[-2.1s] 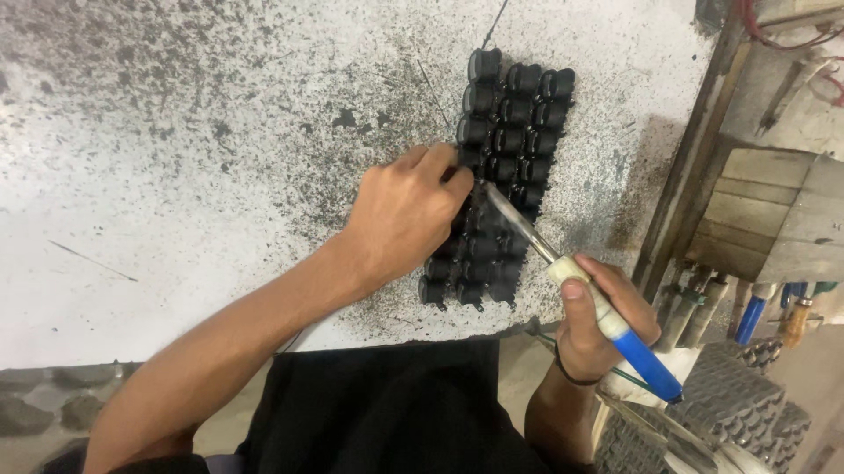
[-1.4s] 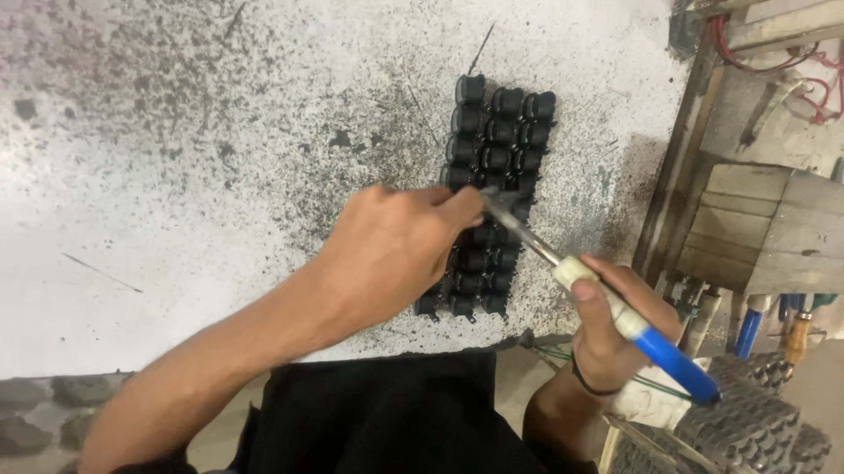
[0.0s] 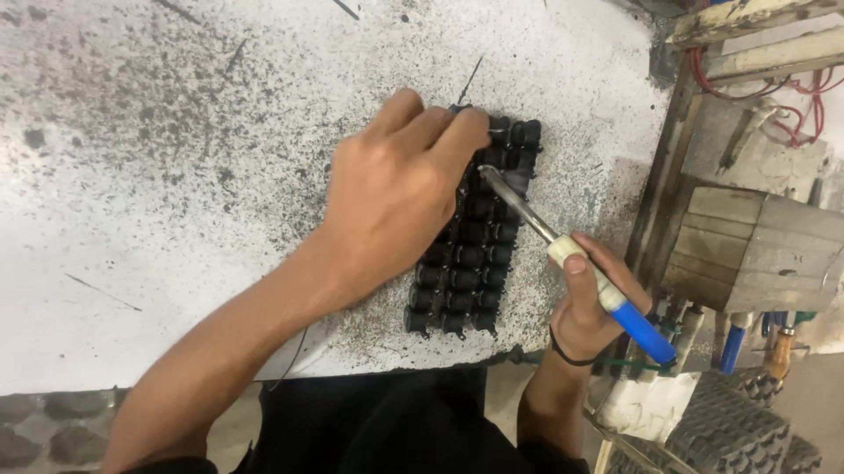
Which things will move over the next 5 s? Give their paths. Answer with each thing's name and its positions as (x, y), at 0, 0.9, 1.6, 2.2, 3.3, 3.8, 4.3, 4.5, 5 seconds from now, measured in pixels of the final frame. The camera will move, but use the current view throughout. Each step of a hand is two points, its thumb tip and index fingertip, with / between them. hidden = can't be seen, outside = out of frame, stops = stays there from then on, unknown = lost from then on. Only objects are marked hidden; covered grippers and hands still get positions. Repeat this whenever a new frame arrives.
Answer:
blue-handled soldering iron: (574, 259) (571, 243) (587, 212) (577, 211) (728, 434) (726, 389) (714, 369) stops
cream-handled soldering iron: (691, 327) (691, 327) (691, 327) (691, 327) (691, 327) (691, 327) (641, 416) (548, 377) (523, 337)
thin solder wire: (496, 130) (473, 160) (474, 124) (477, 130) (506, 252) (504, 471) (525, 444) (578, 467) (563, 436)
left hand: (433, 161)/(455, 149) (442, 167)/(458, 156) (439, 124)/(463, 112) (450, 125)/(470, 119) (477, 274)/(482, 261) (494, 465)/(499, 461) (516, 443)/(521, 437) (568, 457)/(575, 453) (542, 433)/(554, 429)
right hand: (576, 257)/(583, 235) (552, 232)/(570, 207) (576, 202)/(583, 182) (559, 201)/(575, 178) (732, 443)/(749, 432) (762, 422)/(738, 392) (669, 456)/(666, 450) (589, 439)/(587, 422) (586, 428)/(562, 355)

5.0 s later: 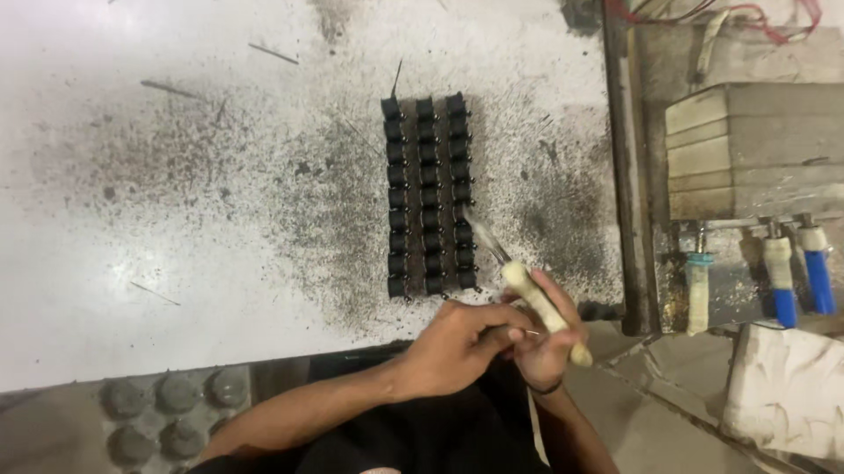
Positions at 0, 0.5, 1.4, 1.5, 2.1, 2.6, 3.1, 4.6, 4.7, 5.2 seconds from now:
cream-handled soldering iron: (521, 280) (481, 345) (476, 322) (474, 324) (479, 327) (481, 329) (484, 326) (471, 346) (470, 345) (462, 341)
thin solder wire: (530, 332) (396, 270) (404, 256) (404, 256) (403, 251) (396, 244) (396, 246) (393, 271) stops
left hand: (505, 331)/(520, 326) (379, 285)/(389, 266) (392, 272)/(395, 250) (388, 274)/(394, 251) (379, 275)/(392, 248) (377, 271)/(387, 241) (383, 271)/(387, 244) (373, 292)/(382, 267) stops
right hand: (570, 331)/(540, 271) (494, 353)/(491, 327) (485, 322)/(483, 302) (482, 325)/(481, 304) (480, 327)/(483, 305) (479, 323)/(486, 303) (478, 320)/(484, 299) (453, 343)/(454, 322) (453, 343)/(452, 323) (442, 334)/(434, 316)

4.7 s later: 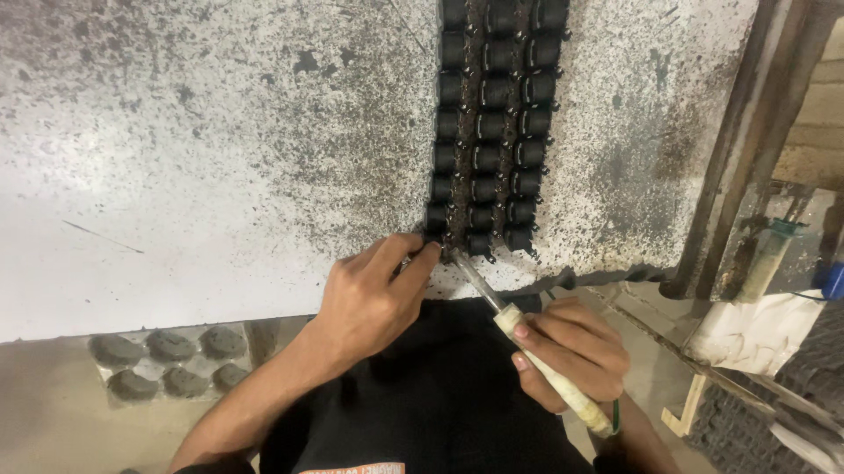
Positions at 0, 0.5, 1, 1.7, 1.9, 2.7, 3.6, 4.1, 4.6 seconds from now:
cream-handled soldering iron: (514, 323) (510, 327) (545, 314) (544, 257) (545, 255) (538, 261) (570, 260) (548, 227) (542, 229)
thin solder wire: (444, 248) (439, 248) (437, 248) (455, 184) (456, 182) (459, 181) (463, 179) (475, 153) (469, 152)
left hand: (413, 274)/(431, 245) (410, 275)/(427, 246) (410, 275)/(424, 247) (427, 202)/(448, 173) (428, 204)/(442, 181) (435, 216)/(447, 181) (436, 214)/(446, 187) (434, 163)/(465, 137) (447, 174)/(456, 152)
right hand: (518, 349)/(521, 326) (515, 349)/(510, 330) (553, 344)/(552, 317) (568, 281)/(562, 251) (568, 277)/(561, 246) (566, 283)/(559, 252) (602, 284)/(598, 254) (569, 248)/(570, 220) (565, 251)/(568, 221)

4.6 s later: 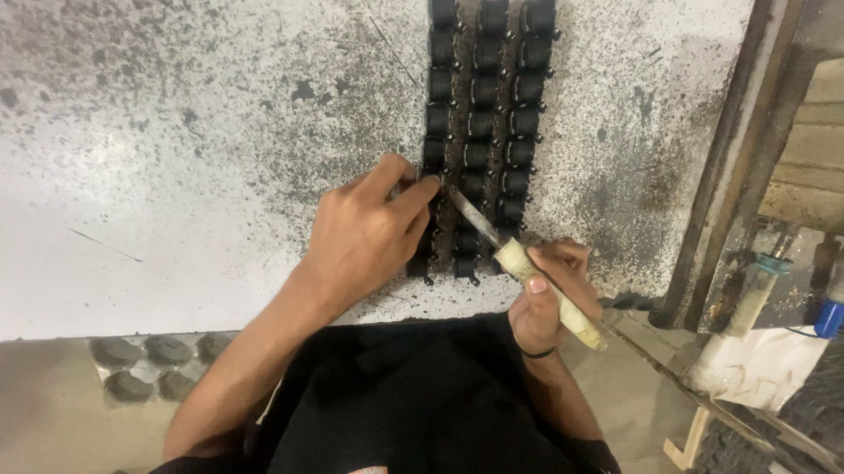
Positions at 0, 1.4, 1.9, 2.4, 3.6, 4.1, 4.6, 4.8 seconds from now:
cream-handled soldering iron: (514, 259) (524, 258) (549, 263) (527, 230) (522, 228) (536, 229) (528, 198) (525, 198)
thin solder wire: (442, 184) (445, 181) (446, 187) (447, 152) (444, 149) (444, 146) (445, 116) (446, 121)
left hand: (421, 204)/(430, 184) (418, 194)/(430, 184) (419, 206)/(425, 200) (401, 164)/(437, 145) (420, 169)/(431, 155) (423, 161)/(433, 151) (407, 133)/(439, 99) (412, 139)/(431, 119)
right hand: (535, 283)/(540, 253) (534, 284)/(539, 251) (566, 286)/(571, 252) (546, 249)/(547, 221) (542, 249)/(544, 220) (567, 247)/(569, 223) (548, 218)/(549, 190) (544, 215)/(545, 186)

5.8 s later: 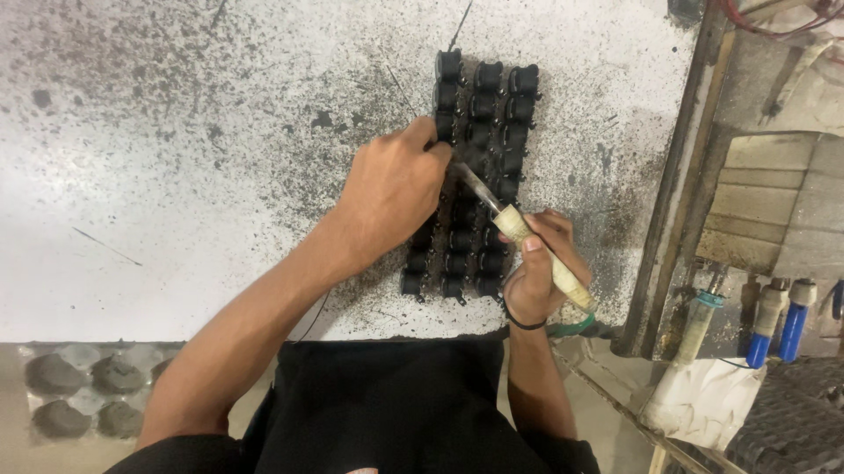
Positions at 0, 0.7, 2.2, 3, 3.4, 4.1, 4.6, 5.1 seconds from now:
cream-handled soldering iron: (513, 224) (510, 225) (515, 194) (513, 194) (558, 167) (532, 152) stops
thin solder wire: (452, 158) (451, 150) (458, 118) (455, 115) (566, 99) (462, 79) (462, 84) (458, 78)
left hand: (425, 167)/(431, 162) (428, 161)/(437, 155) (426, 137)/(438, 129) (419, 131)/(434, 123) (462, 86)/(499, 86) (441, 94)/(448, 93) (436, 98)/(439, 97) (435, 88)/(447, 84)
right hand: (531, 240)/(528, 218) (526, 243)/(527, 218) (538, 208)/(532, 189) (533, 212)/(530, 191) (587, 181)/(580, 166) (552, 165)/(549, 146) (552, 163)/(548, 145) (548, 169)/(547, 149)

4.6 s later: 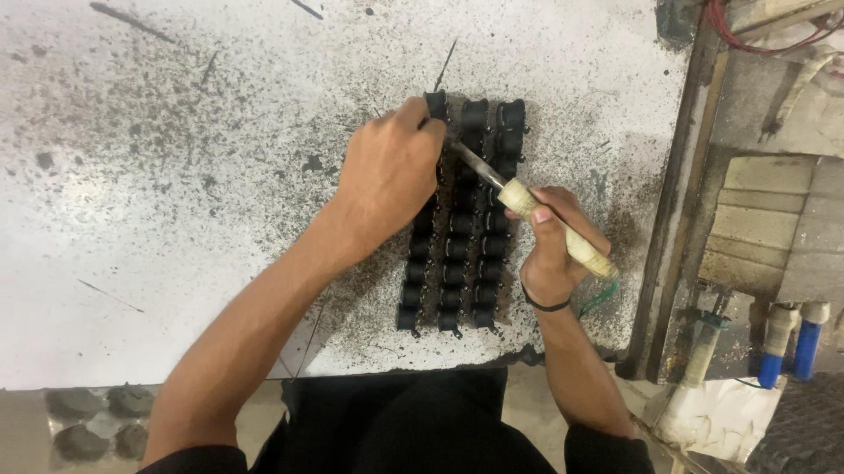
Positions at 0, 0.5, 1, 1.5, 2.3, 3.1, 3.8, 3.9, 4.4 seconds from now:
cream-handled soldering iron: (518, 198) (515, 199) (544, 176) (523, 163) (522, 165) (577, 186) (563, 180) stops
thin solder wire: (447, 132) (443, 126) (515, 76) (452, 102) (450, 102) (570, 81) (497, 117) stops
left hand: (422, 146)/(425, 145) (421, 136)/(432, 131) (445, 89)/(457, 95) (416, 110)/(432, 102) (423, 112)/(429, 110) (500, 66)/(521, 87) (474, 120)/(489, 112) stops
right hand: (539, 210)/(535, 189) (536, 214)/(534, 193) (575, 188)/(571, 167) (546, 176)/(542, 155) (545, 179)/(541, 159) (607, 197)/(604, 183) (586, 192)/(581, 175) stops

